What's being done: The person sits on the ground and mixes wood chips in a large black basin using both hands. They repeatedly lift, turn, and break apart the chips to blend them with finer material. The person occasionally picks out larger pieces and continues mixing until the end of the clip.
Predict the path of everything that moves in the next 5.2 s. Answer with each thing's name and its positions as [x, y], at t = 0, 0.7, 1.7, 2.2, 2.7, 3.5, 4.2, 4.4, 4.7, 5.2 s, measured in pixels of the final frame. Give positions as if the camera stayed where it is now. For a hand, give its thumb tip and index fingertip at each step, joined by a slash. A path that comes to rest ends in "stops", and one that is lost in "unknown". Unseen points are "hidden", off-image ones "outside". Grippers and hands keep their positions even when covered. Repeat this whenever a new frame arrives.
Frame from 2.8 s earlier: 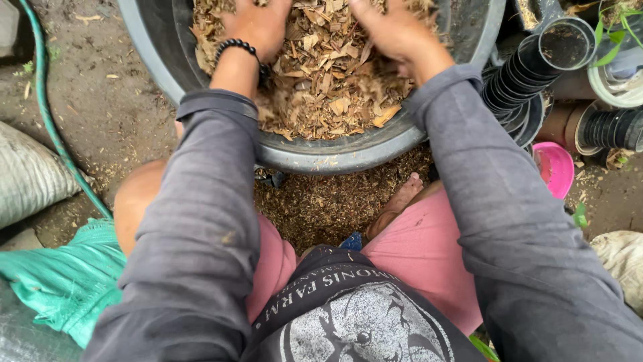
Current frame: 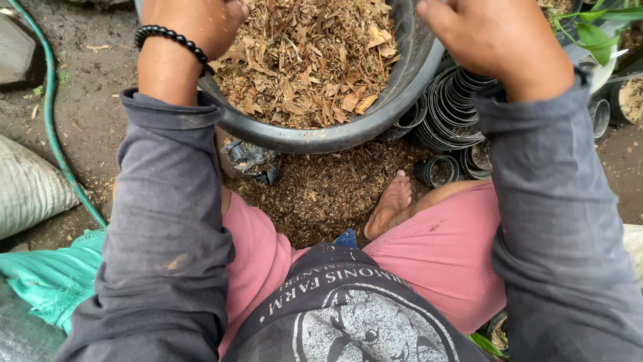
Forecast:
large black basin: [296, 45] [348, 19] stops
pile of wood chips: [301, 58] [334, 35] [341, 11] [348, 12] stops
small brown twig: hidden hidden hidden hidden hidden [343, 33] [362, 21] [364, 22] [366, 24] [351, 10]
left hand: [247, 6]/[230, 7] [373, 70]/[373, 70] [390, 66]/[400, 60] [396, 35]/[395, 26] [386, 60]/[381, 53] [329, 14]/[328, 11] [371, 43]/[365, 50] [363, 41]/[356, 53] [362, 34]/[359, 42] [359, 33]/[344, 48]
right hand: [438, 23]/[459, 15] [614, 123]/[618, 100] [544, 113]/[545, 88] [536, 104]/[535, 83] [426, 48]/[426, 42] [372, 60]/[369, 25] [393, 27]/[388, 24] [411, 16]/[411, 8] [383, 29]/[384, 24] [402, 10]/outside

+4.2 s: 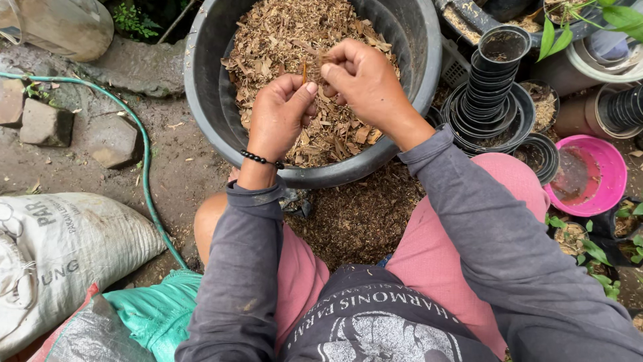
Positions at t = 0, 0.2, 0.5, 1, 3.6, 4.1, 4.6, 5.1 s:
large black basin: [312, 72] [312, 72] [312, 72] [312, 72] hidden [311, 117] [297, 85] [300, 102]
pile of wood chips: [306, 65] [306, 65] [306, 65] [306, 65] [306, 65] [306, 65] [316, 60] [315, 37]
small brown twig: [304, 72] [305, 73] [306, 74] [291, 68] hidden hidden hidden hidden
left hand: [316, 86]/[317, 92] [309, 87]/[309, 96] [304, 82]/[307, 88] [301, 83]/[296, 95] [137, 325]/[135, 311] [295, 198]/[281, 179] [335, 174]/[311, 160] [341, 183]/[312, 171]
right hand: [328, 71]/[326, 69] [343, 58]/[341, 52] [318, 75]/[320, 71] [324, 59]/[318, 37] unknown

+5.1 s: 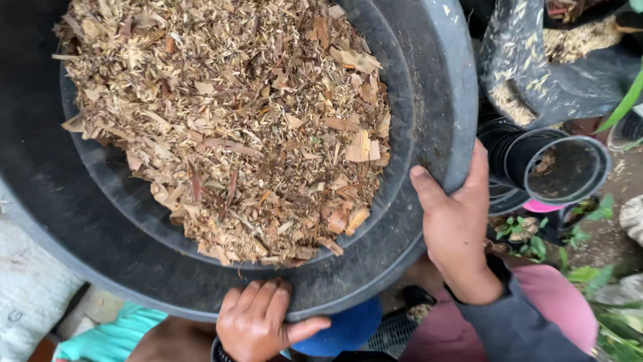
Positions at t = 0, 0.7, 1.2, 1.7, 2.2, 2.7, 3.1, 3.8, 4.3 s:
large black basin: [226, 136] [227, 113] [219, 142] [232, 162] [234, 171] [240, 160] [237, 153] [236, 148] [229, 131]
pile of wood chips: [229, 123] [238, 103] [233, 137] [237, 160] [243, 167] [245, 158] [240, 150] [237, 145] [232, 124]
left hand: [326, 317]/[281, 288] [164, 237]/[92, 247] [113, 193]/[72, 217] [122, 189]/[82, 213] [122, 189]/[83, 210] [127, 188]/[87, 212] [130, 191]/[91, 215] [132, 196]/[98, 219] [119, 204]/[80, 210]
right hand: [415, 169]/[450, 129] [434, 158]/[482, 119] [429, 154]/[469, 131] [431, 149]/[472, 129] [430, 150]/[469, 132] [431, 148]/[466, 132] [429, 142]/[464, 125] [426, 142]/[459, 126] [420, 139]/[458, 124]

